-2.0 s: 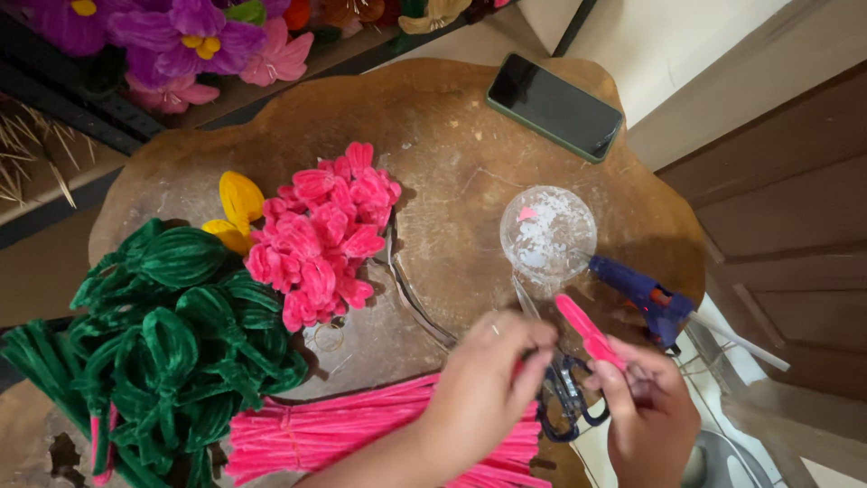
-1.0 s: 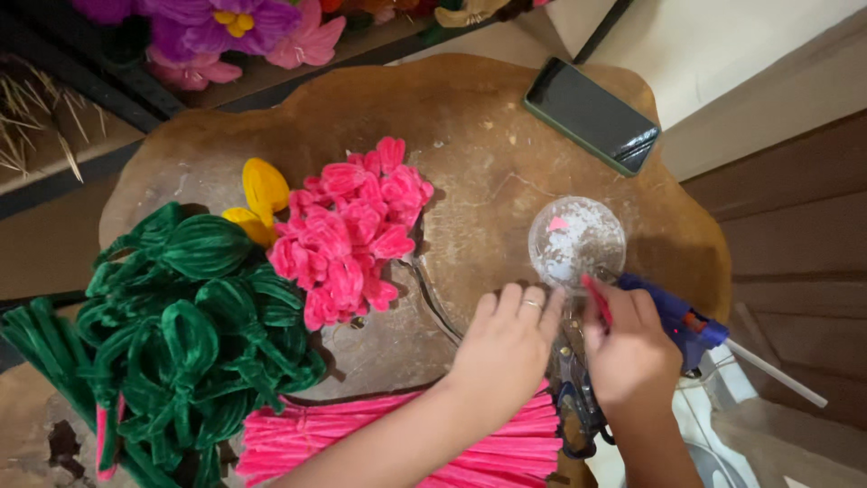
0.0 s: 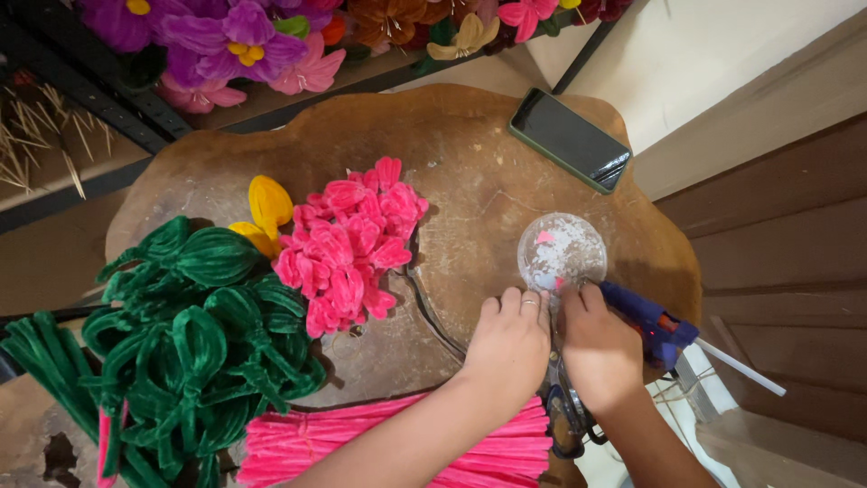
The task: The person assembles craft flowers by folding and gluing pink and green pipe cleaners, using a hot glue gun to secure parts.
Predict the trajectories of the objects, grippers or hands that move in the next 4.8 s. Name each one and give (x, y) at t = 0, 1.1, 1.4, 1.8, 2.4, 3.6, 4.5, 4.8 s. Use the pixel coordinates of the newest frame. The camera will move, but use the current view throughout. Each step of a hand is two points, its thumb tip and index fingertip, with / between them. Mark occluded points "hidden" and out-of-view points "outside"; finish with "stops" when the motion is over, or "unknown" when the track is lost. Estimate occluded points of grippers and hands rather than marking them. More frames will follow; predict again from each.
folded pink pipe cleaner petal: (559, 286) (569, 286) (568, 290) (621, 362) outside (626, 312) (575, 288) (574, 282)
left hand: (534, 333)/(544, 290) (538, 333)/(541, 308) (536, 337)/(538, 312) (518, 339)/(536, 298) outside (553, 366)/(568, 316) (564, 356)/(561, 302) (563, 359)/(558, 306)
right hand: (567, 318)/(568, 297) (569, 316)/(568, 290) (579, 314)/(575, 303) (618, 363)/(597, 348) outside (621, 310)/(634, 310) (576, 299)/(585, 300) (581, 293)/(583, 290)

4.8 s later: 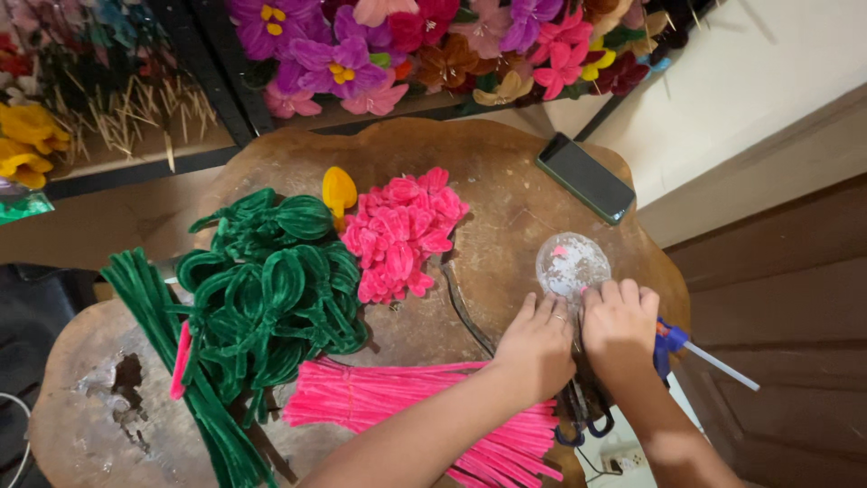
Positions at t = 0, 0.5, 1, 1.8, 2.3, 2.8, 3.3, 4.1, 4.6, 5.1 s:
folded pink pipe cleaner petal: (584, 293) (583, 301) (662, 351) outside outside outside outside outside outside outside
left hand: (571, 360)/(568, 314) (571, 355)/(570, 311) (562, 354)/(571, 321) outside outside outside outside outside outside outside
right hand: (590, 302)/(591, 301) (582, 306)/(587, 310) (643, 348)/(629, 340) outside outside outside outside outside outside outside

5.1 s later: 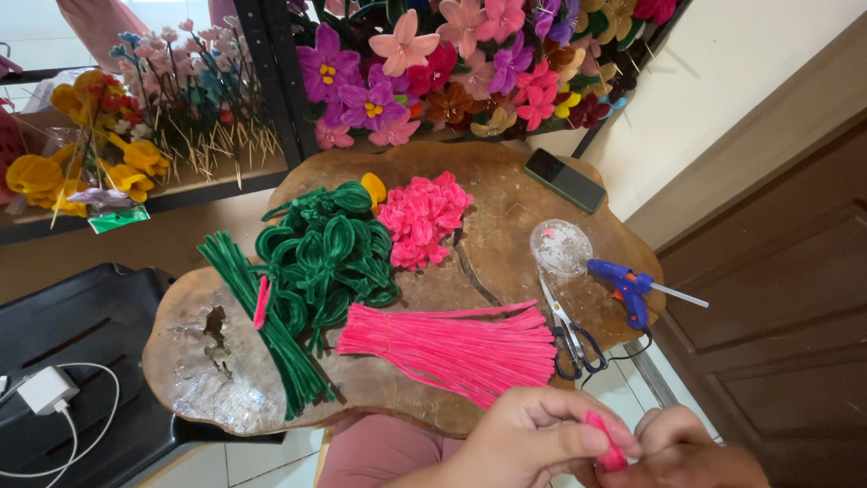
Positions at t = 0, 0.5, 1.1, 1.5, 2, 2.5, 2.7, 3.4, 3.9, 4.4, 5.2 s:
folded pink pipe cleaner petal: (606, 442) (612, 441) (610, 431) (604, 433) (578, 414) (586, 440) (595, 457) (602, 451) (580, 486) (581, 487) (587, 452)
left hand: (606, 441)/(627, 436) (608, 437)/(618, 401) (605, 434)/(624, 402) (597, 429)/(622, 405) (571, 405)/(600, 379) (583, 438)/(575, 417) (592, 459)/(584, 441) (589, 468)/(599, 458) (578, 464)/(543, 427) (596, 484)/outside (601, 461)/(580, 447)
right hand: outside/(619, 486) (626, 470)/(647, 445) (625, 438)/(623, 425) (611, 428)/(622, 431) (586, 409)/(588, 403) (601, 433)/(611, 423) (595, 461)/(610, 442) (603, 449)/(606, 449) (602, 463)/(588, 459) (602, 465)/(577, 457) (595, 468)/(591, 441)

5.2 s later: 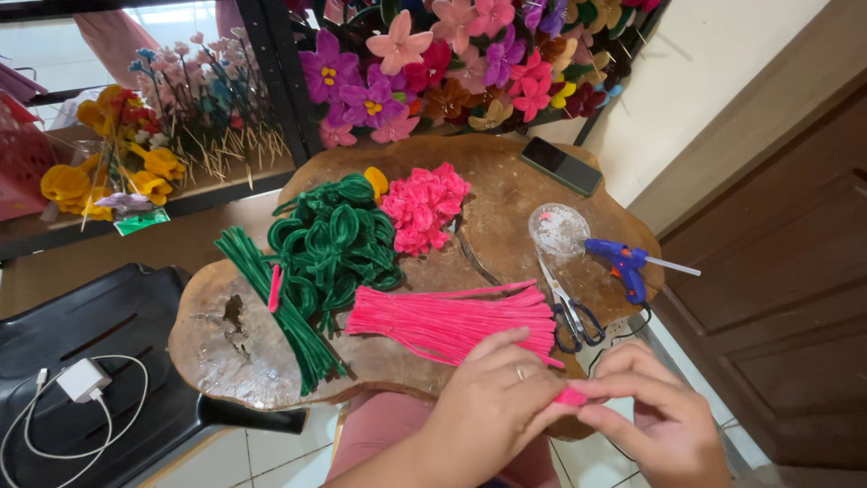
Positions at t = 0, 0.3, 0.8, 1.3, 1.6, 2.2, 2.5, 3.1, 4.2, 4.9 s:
folded pink pipe cleaner petal: (570, 397) (575, 415) (552, 381) (563, 401) (576, 418) (586, 427) (581, 407) (590, 424) (574, 406) (566, 403)
left hand: (580, 401)/(563, 391) (581, 416)/(570, 415) (559, 383)/(567, 350) (557, 393)/(522, 407) (566, 408)/(546, 425) (573, 418)/(543, 435) (569, 405)/(549, 418) (577, 429)/(557, 447) (564, 421)/(553, 418) (559, 416)/(554, 416)
right hand: (579, 413)/(575, 388) (574, 419)/(589, 418) (566, 404)/(572, 384) (579, 397)/(569, 387) (587, 402)/(579, 390) (599, 425)/(589, 396) (611, 431)/(608, 382) (598, 445)/(599, 428) (579, 413)/(600, 401) (570, 407)/(589, 411)

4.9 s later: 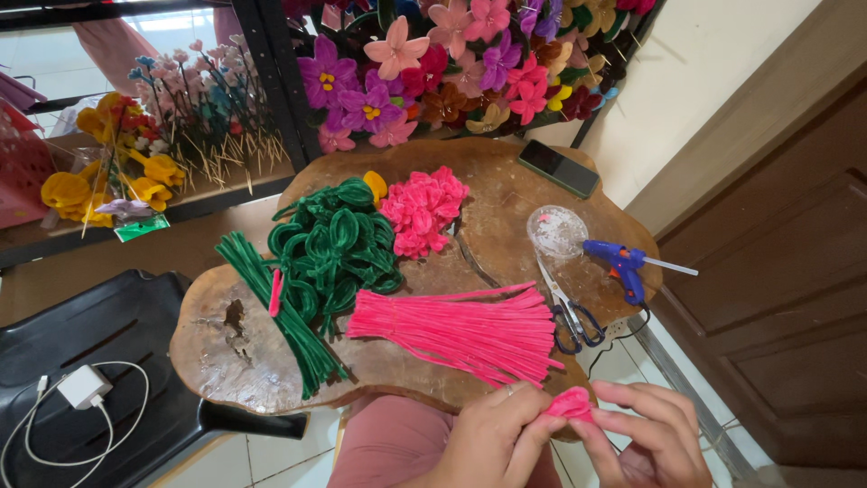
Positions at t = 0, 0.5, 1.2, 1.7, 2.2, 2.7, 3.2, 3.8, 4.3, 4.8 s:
folded pink pipe cleaner petal: (569, 405) (584, 424) (580, 422) (581, 413) (581, 415) (583, 422) (583, 420) (593, 437) (581, 439) (520, 436)
left hand: (562, 418)/(557, 418) (572, 428)/(571, 449) (567, 426)/(568, 449) (566, 426)/(566, 425) (570, 427)/(566, 427) (566, 428)/(560, 430) (568, 428)/(573, 425) (578, 443)/(555, 454) (564, 444)/(570, 427) (519, 427)/(527, 428)
right hand: (572, 409)/(591, 413) (597, 428)/(598, 421) (597, 432)/(592, 423) (573, 424)/(576, 424) (582, 438)/(613, 389) (568, 421)/(570, 411) (568, 424)/(573, 401) (569, 460)/(565, 400) (555, 447)/(538, 397) (502, 439)/(494, 392)

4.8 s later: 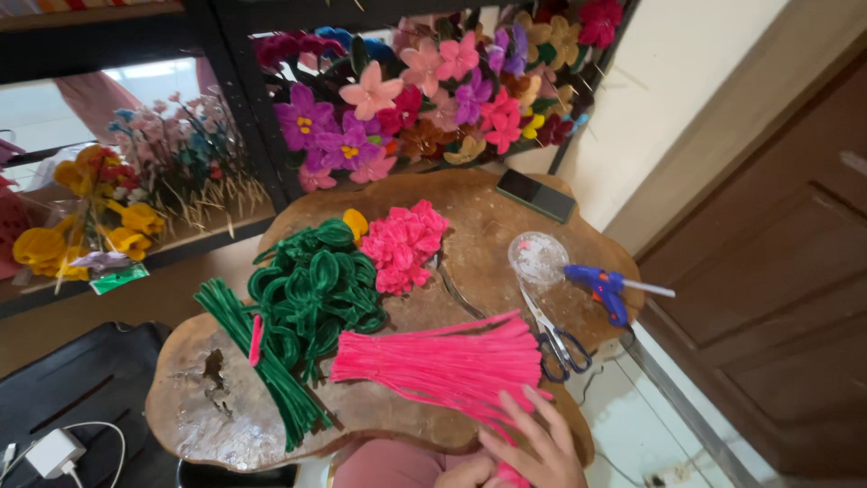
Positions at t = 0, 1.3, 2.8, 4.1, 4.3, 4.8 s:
folded pink pipe cleaner petal: (512, 473) (537, 482) outside (499, 402) (495, 373) (416, 233)
left hand: (512, 461)/(521, 461) (512, 479)/outside outside/(519, 486) (489, 395)/(478, 400) (476, 372)/(467, 375) (411, 298)/(421, 277)
right hand: (493, 480)/(482, 430) (557, 465)/(545, 455) (545, 478)/(543, 470) (520, 407)/(499, 396) (493, 383)/(492, 368) (420, 235)/(416, 222)

